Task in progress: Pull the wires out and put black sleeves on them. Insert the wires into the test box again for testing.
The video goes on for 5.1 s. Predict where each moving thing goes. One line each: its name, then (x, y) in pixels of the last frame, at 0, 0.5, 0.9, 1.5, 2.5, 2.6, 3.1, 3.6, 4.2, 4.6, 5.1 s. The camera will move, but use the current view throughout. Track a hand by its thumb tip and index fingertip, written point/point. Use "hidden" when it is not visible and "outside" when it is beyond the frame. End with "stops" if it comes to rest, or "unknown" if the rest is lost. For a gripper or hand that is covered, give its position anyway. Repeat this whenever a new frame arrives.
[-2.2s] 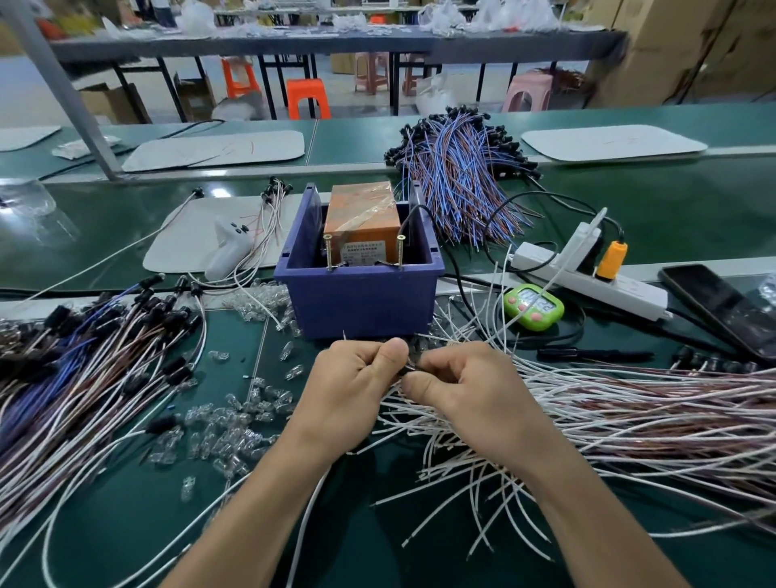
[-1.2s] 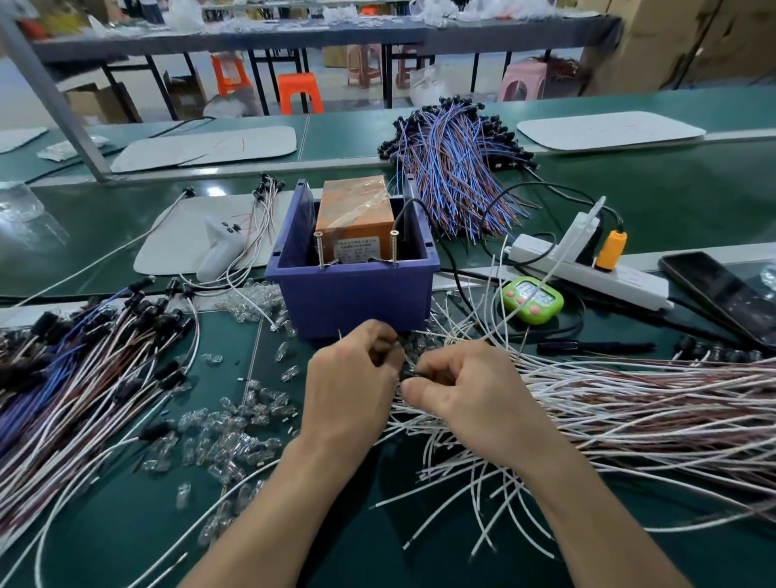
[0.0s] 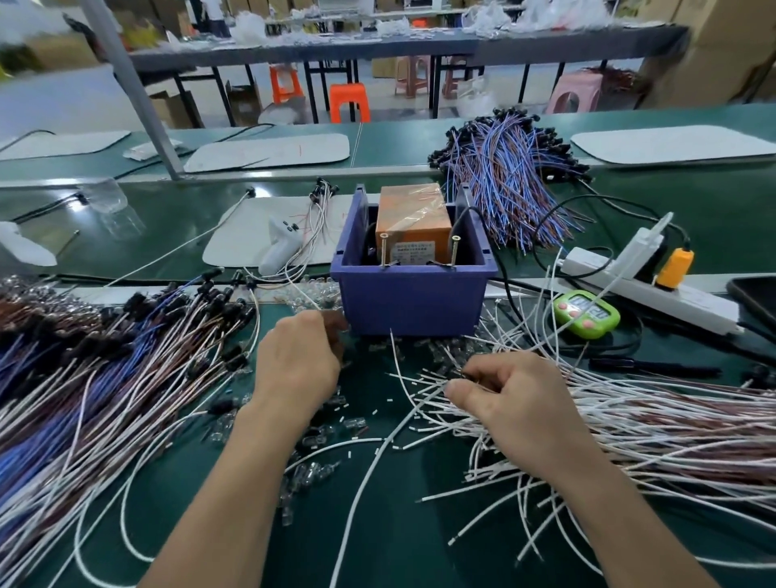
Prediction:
white and brown wire pair with black socket: (467, 378) (486, 355) (496, 365) (488, 366) (467, 396) (469, 393) (530, 326) (493, 330) (453, 349) (471, 332) (446, 378)
small clear bulb: hidden (341, 278) (469, 357) (465, 358) (439, 390) (441, 387) hidden hidden hidden hidden hidden
left hand: (329, 341)/(344, 323) (348, 280)/(344, 265) (480, 374)/(476, 341) (463, 363)/(474, 342) (448, 416)/(443, 388) (454, 411)/(446, 380) (512, 373)/(515, 388) (427, 316)/(425, 302) (447, 334)/(422, 299) (431, 311)/(406, 372) (360, 299)/(393, 279)
right hand: (444, 383)/(470, 403) (459, 366)/(452, 363) (462, 387)/(455, 365) (461, 383)/(451, 360) (446, 407)/(456, 425) (445, 403)/(452, 419) (612, 208)/(601, 220) (618, 352)/(626, 327) (461, 358)/(435, 344) (484, 340)/(464, 331) (497, 321)/(498, 313)

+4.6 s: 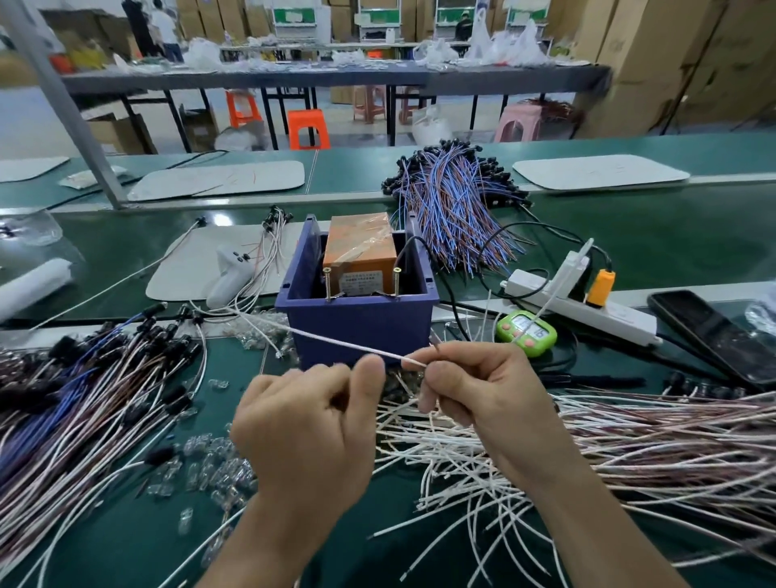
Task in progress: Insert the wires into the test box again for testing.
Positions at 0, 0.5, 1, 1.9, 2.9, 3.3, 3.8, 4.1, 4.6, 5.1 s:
white and brown wire pair with black socket: (412, 363) (390, 410) (400, 405) (403, 405) (407, 401) (416, 399) stops
left hand: (369, 346)/(351, 406) (303, 335)/(334, 315) (337, 364)/(351, 366) (356, 377)/(368, 400) (359, 373)/(370, 394) (358, 372)/(369, 390) stops
right hand: (424, 370)/(405, 362) (439, 348)/(436, 342) (443, 314)/(430, 310) (432, 302)/(431, 310) (419, 285)/(425, 293) (426, 276)/(442, 293) (418, 273)/(441, 291) (417, 269)/(443, 289) (417, 270)/(440, 292) (411, 282)/(439, 306)

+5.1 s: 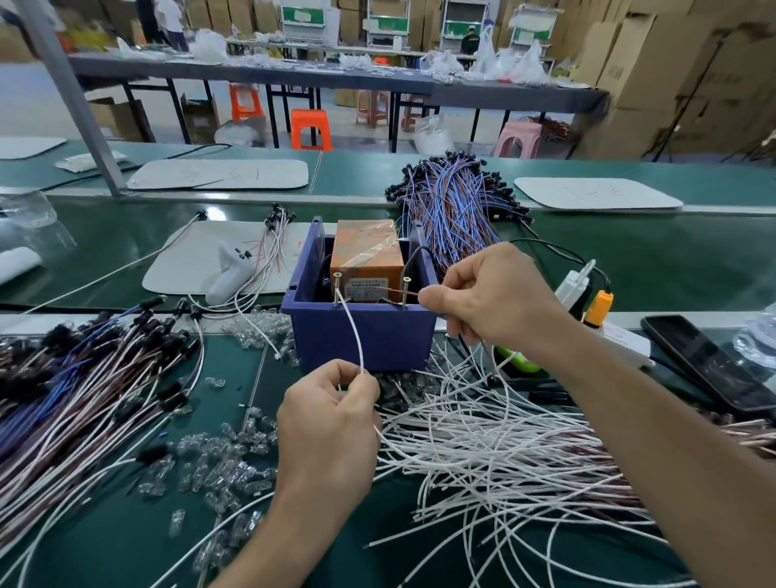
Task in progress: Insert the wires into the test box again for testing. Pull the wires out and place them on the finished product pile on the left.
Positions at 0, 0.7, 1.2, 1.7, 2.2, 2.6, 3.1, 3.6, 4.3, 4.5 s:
white and brown wire pair with black socket: (422, 410) (424, 412) (425, 412) (426, 411) (377, 430) (347, 355) (274, 264) (272, 220) (282, 256) (267, 286)
left hand: (366, 384)/(378, 394) (369, 389)/(381, 399) (365, 384)/(379, 398) (368, 387)/(381, 398) (266, 330)/(273, 325) (250, 309)/(171, 330) (155, 231)/(72, 122) (208, 220)/(228, 228) (254, 267)/(269, 261) (198, 303)/(223, 300)
right hand: (419, 292)/(446, 318) (424, 296)/(449, 323) (427, 295)/(451, 322) (430, 300)/(455, 323) (373, 424)/(399, 458) (370, 363)/(375, 387) (251, 217)/(249, 236) (272, 155)/(257, 179) (270, 197)/(256, 207) (220, 230)/(212, 249)

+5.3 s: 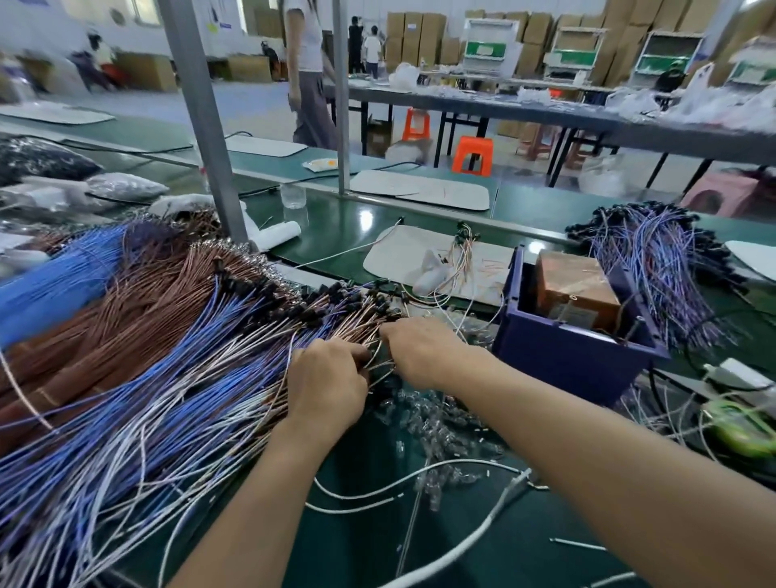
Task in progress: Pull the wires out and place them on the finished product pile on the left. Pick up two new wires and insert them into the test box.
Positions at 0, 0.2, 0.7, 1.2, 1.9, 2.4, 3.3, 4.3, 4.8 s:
white and brown wire pair with black socket: (373, 347) (373, 330) (485, 340) (660, 440) (632, 441) (635, 445) (649, 438) (611, 480) (614, 482)
left hand: (363, 360)/(368, 344) (365, 340)/(366, 337) (417, 330)/(425, 330) (656, 430)/(654, 425) (576, 417)/(586, 404) (573, 408)/(558, 428) (550, 379)/(581, 393) (502, 355)/(527, 351) (502, 350)/(518, 347)
right hand: (400, 351)/(391, 350) (410, 317)/(395, 325) (588, 357)/(585, 375) outside/(751, 383) (628, 444)/(630, 439) (639, 446)/(637, 445) (655, 452)/(652, 438) (604, 482)/(628, 479) (630, 473)/(627, 470)

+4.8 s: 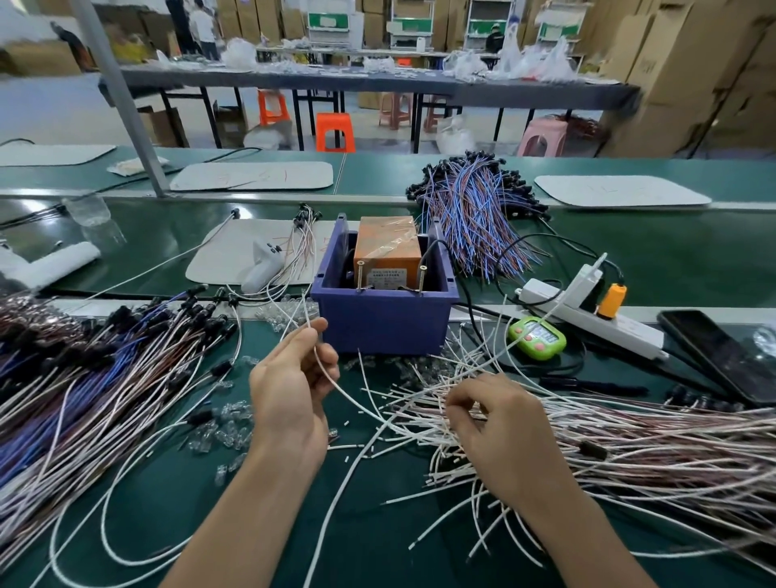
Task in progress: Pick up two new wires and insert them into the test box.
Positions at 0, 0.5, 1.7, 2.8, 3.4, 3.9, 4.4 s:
white and brown wire pair with black socket: (430, 427) (429, 417) (410, 384) (415, 385) (415, 384) (420, 395) (441, 366)
left hand: (311, 333)/(327, 325) (303, 326)/(318, 320) (329, 333)/(347, 358) (329, 306)/(347, 329) (329, 304)/(348, 325) (327, 301)/(343, 325) (311, 307)/(326, 326)
right hand: (447, 411)/(442, 410) (447, 412)/(443, 403) (469, 348)/(452, 346) (439, 288)/(446, 303) (447, 281)/(454, 302) (453, 288)/(466, 310) (489, 337)/(497, 351)

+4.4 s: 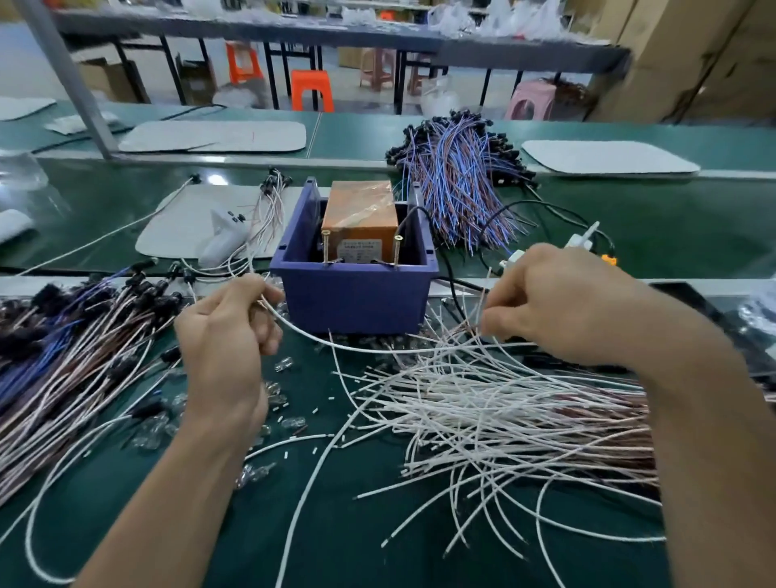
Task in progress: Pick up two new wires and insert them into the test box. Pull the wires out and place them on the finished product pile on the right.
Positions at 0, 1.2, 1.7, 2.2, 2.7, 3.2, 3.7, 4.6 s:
white and brown wire pair with black socket: (418, 349) (564, 395) (566, 387) hidden hidden hidden hidden hidden
bundle of white and brown wires with black sockets: (582, 424) (582, 424) (582, 424) (579, 425) (591, 439) (601, 436) (576, 426) (576, 426)
left hand: (269, 284)/(285, 306) (453, 364)/(464, 374) (449, 369)/(458, 362) (565, 441)/(545, 340) (519, 413)/(468, 400) (446, 378)/(441, 366) (200, 327)/(209, 335) (111, 358)/(116, 332)
right hand: (472, 315)/(480, 331) (613, 419)/(609, 415) (710, 387)/(689, 364) (589, 379)/(575, 357) (577, 383)/(574, 401) (579, 370)/(565, 391) (275, 351)/(251, 371) (131, 349)/(139, 347)

